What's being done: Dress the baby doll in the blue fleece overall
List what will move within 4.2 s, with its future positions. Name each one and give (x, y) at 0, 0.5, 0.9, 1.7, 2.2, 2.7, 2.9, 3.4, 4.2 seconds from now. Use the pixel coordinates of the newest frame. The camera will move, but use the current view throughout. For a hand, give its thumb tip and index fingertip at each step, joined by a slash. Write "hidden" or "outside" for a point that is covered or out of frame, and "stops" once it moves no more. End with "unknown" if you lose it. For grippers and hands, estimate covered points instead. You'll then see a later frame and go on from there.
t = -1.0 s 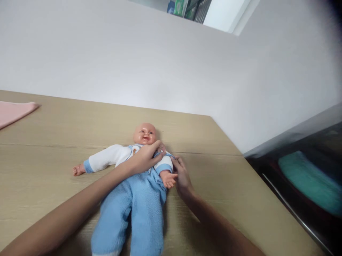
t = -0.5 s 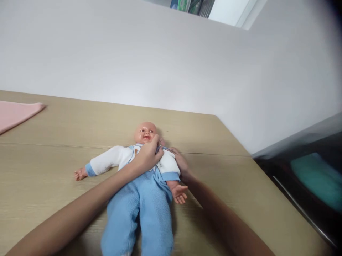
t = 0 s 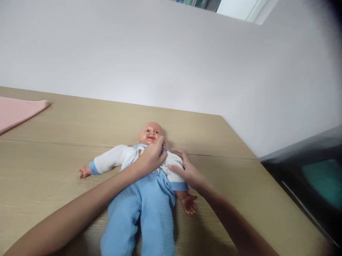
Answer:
baby doll: (148, 166) (149, 167) (146, 168) (147, 171) (147, 176) (146, 174) (146, 174) (149, 176) (149, 177)
blue fleece overall: (143, 192) (143, 192) (142, 191) (143, 196) (143, 196) (142, 192) (144, 194) (149, 197) (147, 197)
left hand: (163, 150)/(166, 148) (163, 152)/(167, 151) (167, 154)/(168, 153) (152, 170)/(152, 161) (143, 173)/(145, 158) (123, 171)/(120, 175) (121, 169)/(119, 173) (123, 171)/(124, 176) (184, 179)/(190, 165)

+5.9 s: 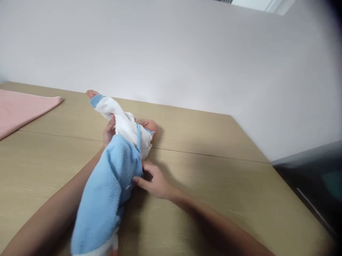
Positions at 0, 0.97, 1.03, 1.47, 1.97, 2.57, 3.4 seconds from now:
baby doll: (123, 148) hidden hidden hidden hidden (152, 180) (154, 173)
blue fleece overall: (110, 181) (98, 181) (98, 181) (106, 189) (118, 201) (140, 223) (150, 194)
right hand: (130, 177)/(132, 174) (131, 182)/(132, 179) (131, 186)/(133, 181) (154, 159)/(150, 154) (173, 152)/(164, 151) (220, 142)/(180, 147) (174, 169)/(174, 160)

